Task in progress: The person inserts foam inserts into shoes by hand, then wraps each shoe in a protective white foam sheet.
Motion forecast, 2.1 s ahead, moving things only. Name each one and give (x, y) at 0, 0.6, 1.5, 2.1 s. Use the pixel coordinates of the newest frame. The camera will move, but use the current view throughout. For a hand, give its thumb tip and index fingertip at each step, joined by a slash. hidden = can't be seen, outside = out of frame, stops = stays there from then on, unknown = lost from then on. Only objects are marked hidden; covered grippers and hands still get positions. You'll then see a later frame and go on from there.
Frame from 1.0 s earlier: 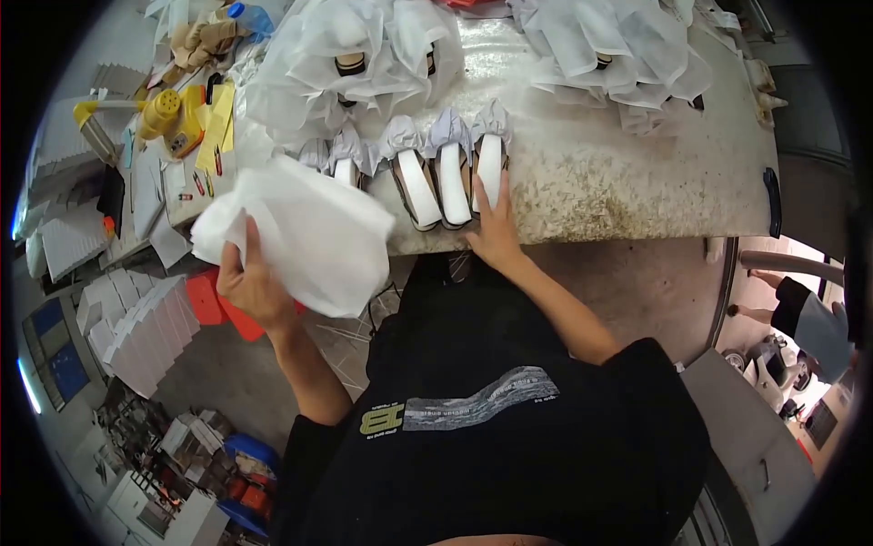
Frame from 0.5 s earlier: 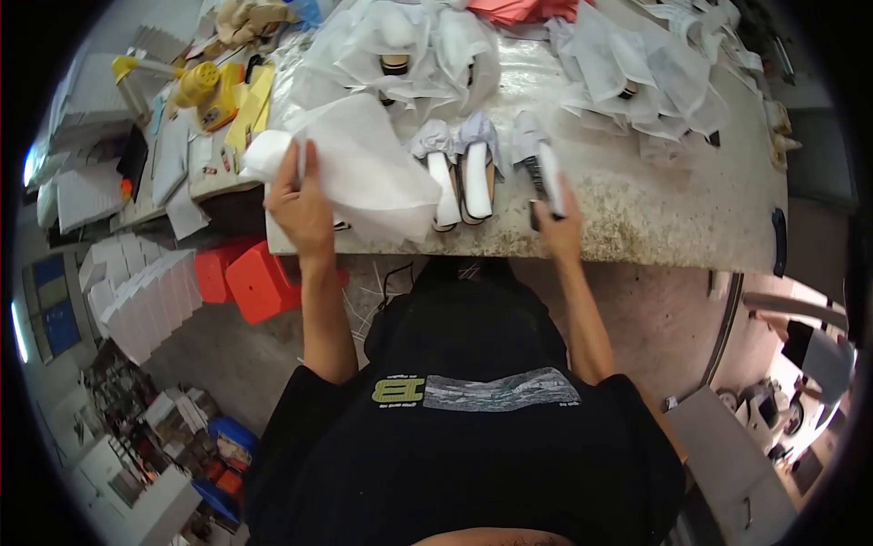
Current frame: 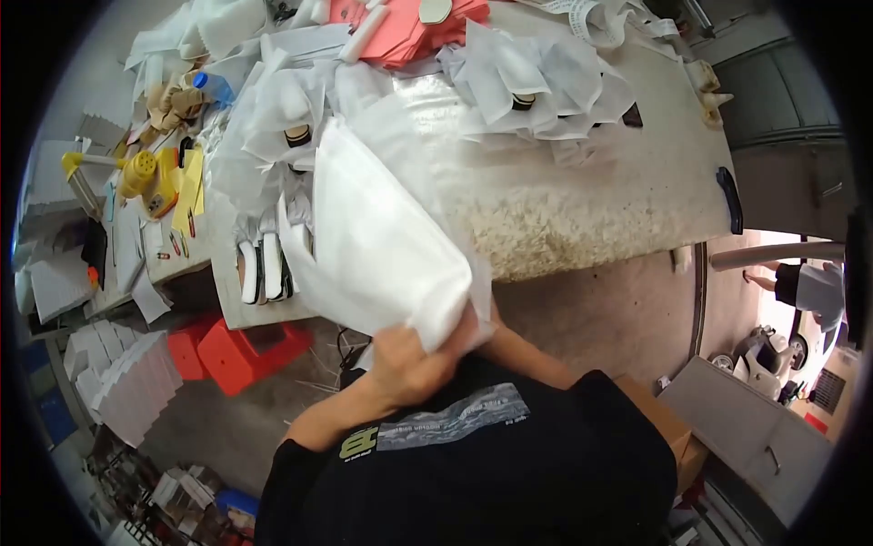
stack of white foam sheets: (375, 246) (273, 309) (261, 316) (224, 310)
white foam wrapping sheet: (426, 171) (520, 79) stops
left hand: (455, 331)/(479, 311) (319, 324)/(302, 296) (297, 322)/(282, 287) (191, 329)/(174, 311)
right hand: (430, 264)/(426, 230) (382, 261)/(375, 228) (308, 342)/(309, 338) (415, 264)/(411, 227)

